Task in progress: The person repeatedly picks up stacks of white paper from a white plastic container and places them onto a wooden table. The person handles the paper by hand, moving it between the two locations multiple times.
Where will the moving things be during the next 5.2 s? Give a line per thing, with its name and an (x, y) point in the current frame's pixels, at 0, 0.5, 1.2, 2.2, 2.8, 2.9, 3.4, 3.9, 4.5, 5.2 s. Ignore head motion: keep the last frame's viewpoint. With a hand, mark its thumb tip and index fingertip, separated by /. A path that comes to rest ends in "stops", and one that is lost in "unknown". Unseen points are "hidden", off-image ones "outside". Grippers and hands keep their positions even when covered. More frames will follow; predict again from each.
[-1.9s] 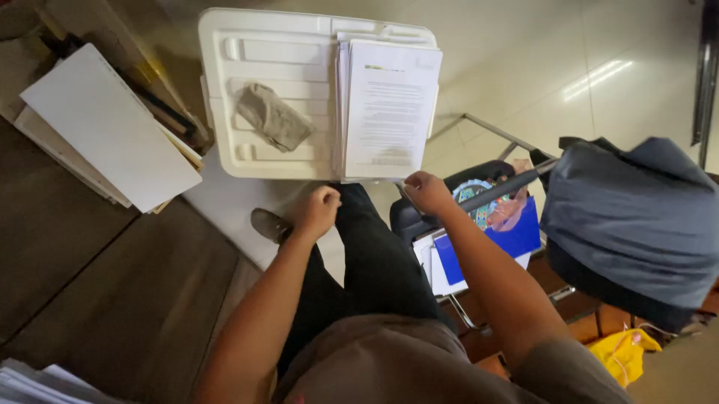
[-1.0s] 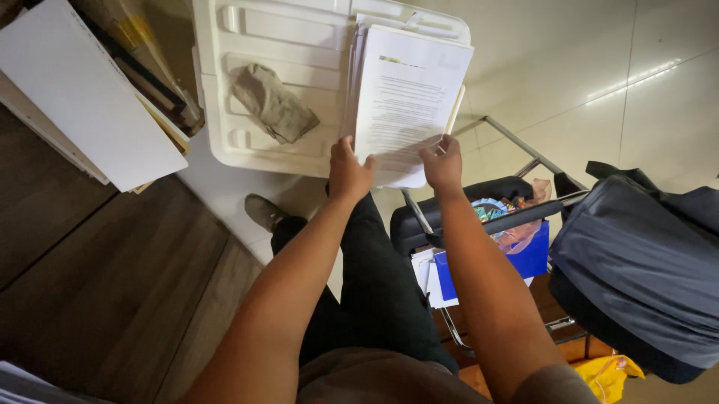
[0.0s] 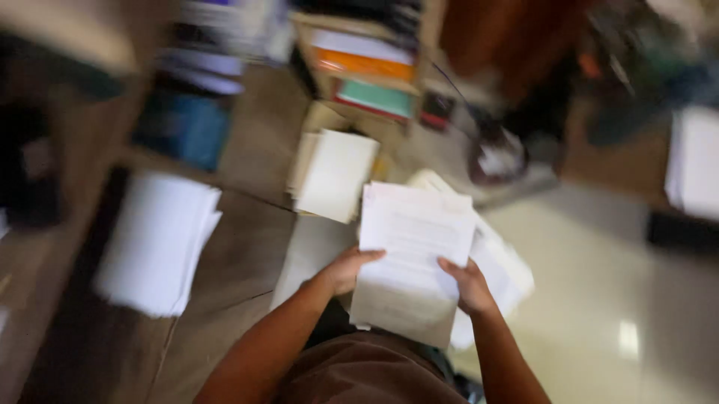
printed paper sheets: (411, 260) (294, 258) (261, 276) (152, 275) (130, 272) (144, 264) (136, 254) (154, 224) stops
white paper sheets: hidden hidden hidden hidden (456, 276) (456, 276) (456, 276) (456, 276) (489, 269) (478, 289)
left hand: (384, 252)/(393, 251) (269, 271)/(279, 261) (260, 341)/(269, 327) (176, 345)/(160, 320) (155, 319)/(167, 314) (153, 310)/(163, 307) (156, 295)/(166, 303) (283, 292)/(281, 300) (427, 301)/(436, 293) (429, 317)/(431, 303)
right hand: (437, 263)/(435, 249) (329, 254)/(326, 226) (295, 275)/(290, 254) (199, 260)/(207, 238) (170, 244)/(176, 242) (189, 227)/(194, 228) (237, 231)/(236, 238) (390, 277)/(388, 281) (497, 281)/(511, 280) (513, 284)/(512, 282)

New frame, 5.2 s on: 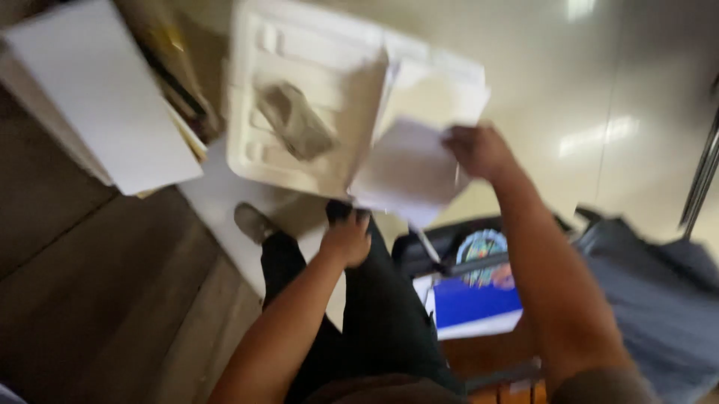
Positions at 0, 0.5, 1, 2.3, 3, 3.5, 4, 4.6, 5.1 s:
white paper sheets: (409, 171) (231, 284) outside outside outside outside outside hidden hidden
cream paper sheets: hidden hidden hidden (423, 137) (426, 135) (326, 222) (87, 330) outside outside
left hand: (370, 239)/(366, 214) (191, 364)/(204, 325) outside (321, 273)/(315, 262) (390, 212)/(392, 172) (300, 244)/(303, 225) outside outside outside
right hand: (448, 147)/(446, 141) (276, 227)/(276, 213) outside (428, 197)/(440, 191) (448, 172)/(460, 169) (360, 310)/(365, 283) (152, 372)/(172, 347) outside outside

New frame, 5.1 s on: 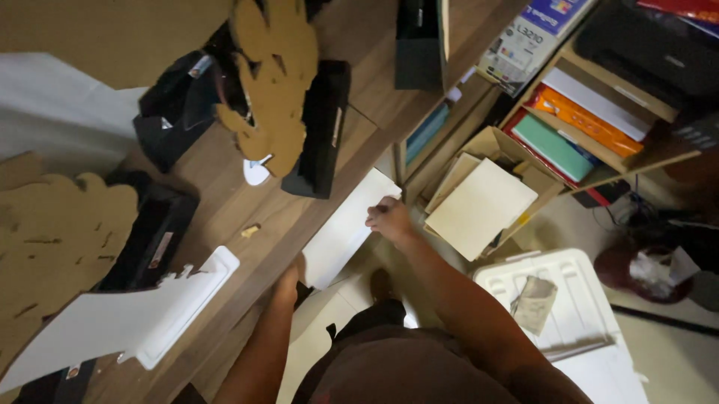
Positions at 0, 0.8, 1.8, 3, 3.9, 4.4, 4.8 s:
cream paper sheets: (348, 229) (353, 212) (313, 181) (312, 189) stops
white paper sheets: (595, 379) (595, 379) (595, 379) (595, 379) (593, 368) (585, 367) (555, 361)
left hand: (294, 246)/(291, 253) (318, 205)/(310, 200) (290, 161)/(275, 148) (501, 326)/(500, 309) (545, 374)/(554, 352) (532, 370)/(539, 337) (522, 299)/(509, 276)
right hand: (369, 208)/(375, 212) (365, 241)/(369, 241) (336, 220)/(342, 231) (552, 377)/(544, 380) (640, 379)/(667, 381) (627, 392)/(625, 394) (660, 390)/(652, 376)

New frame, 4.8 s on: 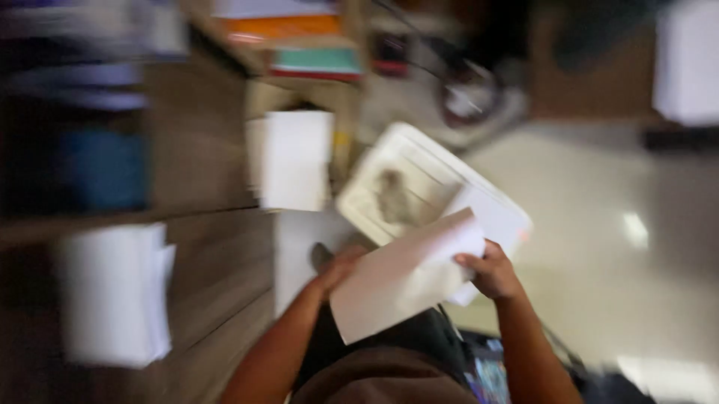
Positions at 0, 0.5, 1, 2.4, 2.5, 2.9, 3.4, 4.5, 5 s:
white paper sheets: (407, 276) (265, 298) (163, 312) (119, 295) stops
white paper sheets: (494, 230) (494, 230) (494, 230) (494, 230) (494, 230) (514, 228) (537, 224) (475, 388) outside
left hand: (343, 250)/(335, 231) (165, 379)/(202, 352) (150, 371)/(172, 372) (313, 290)/(315, 292) (358, 287)/(359, 286) (437, 305)/(448, 285) (447, 304)/(452, 282) (421, 312)/(425, 301) (290, 385)/(296, 362)
right hand: (460, 258)/(456, 247) (283, 273)/(282, 259) (148, 275)/(152, 266) (417, 273)/(420, 269) (443, 278)/(449, 272) (514, 251)/(527, 237) (520, 247)/(521, 243) (508, 323)/(497, 308) (341, 357)/(343, 333)

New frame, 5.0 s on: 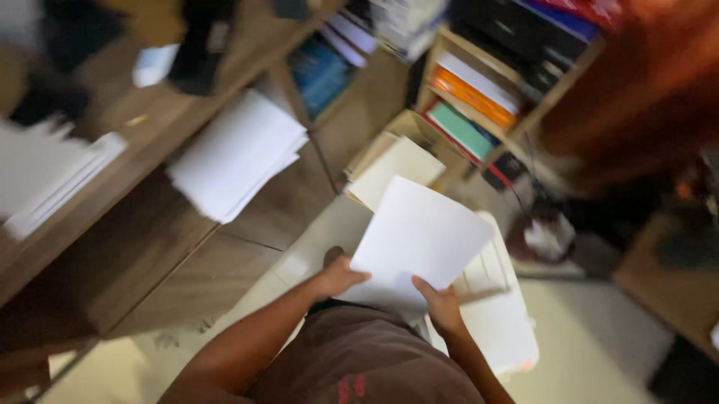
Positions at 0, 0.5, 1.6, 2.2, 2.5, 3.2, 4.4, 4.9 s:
white paper sheets: (418, 245) (361, 229) (247, 171) (250, 172) (245, 165) (263, 175) (251, 160) (251, 160)
white paper sheets: (497, 334) (497, 334) (497, 334) (497, 334) (497, 334) (497, 334) (497, 334) (482, 314)
left hand: (370, 272)/(375, 265) (319, 277)/(325, 265) (206, 211)/(215, 213) (211, 210)/(212, 214) (210, 200)/(212, 215) (217, 206)/(227, 220) (449, 298)/(447, 297) (439, 315)/(451, 311)
right hand: (417, 279)/(420, 271) (373, 264)/(379, 253) (241, 186)/(242, 184) (276, 175)/(273, 176) (285, 177)/(290, 182) (269, 158)/(270, 169) (484, 339)/(491, 342) (508, 301)/(528, 299)

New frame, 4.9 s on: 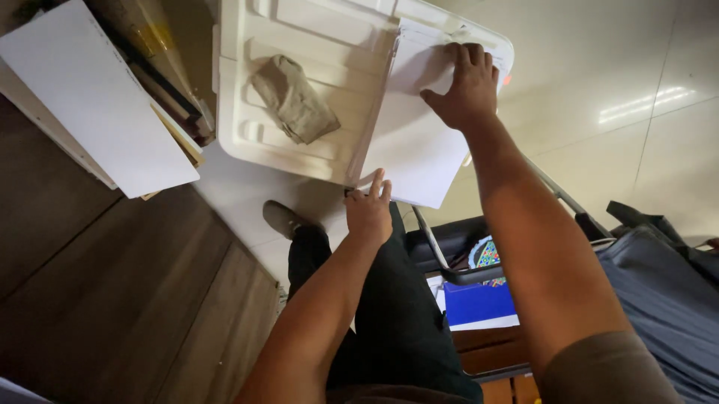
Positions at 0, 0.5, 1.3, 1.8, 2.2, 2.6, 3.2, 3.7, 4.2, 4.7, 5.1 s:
white paper sheets: (420, 121) (423, 124) (415, 172) (385, 251) (206, 370) outside outside (197, 400) (354, 239) (520, 231) (403, 167)
white paper sheets: hidden hidden hidden hidden hidden hidden hidden hidden (248, 316) (408, 160) hidden
left hand: (380, 213)/(386, 181) (382, 205)/(389, 179) (381, 208)/(376, 176) (314, 337)/(319, 305) outside outside outside outside (223, 325)/(223, 303) (376, 151)/(365, 133) (282, 223)/(324, 231)
right hand: (428, 92)/(451, 45) (434, 88)/(457, 48) (463, 173)/(443, 166) (445, 382)/(450, 363) outside outside outside outside (400, 284)/(392, 263) (562, 296)/(562, 277) (436, 259)/(437, 230)

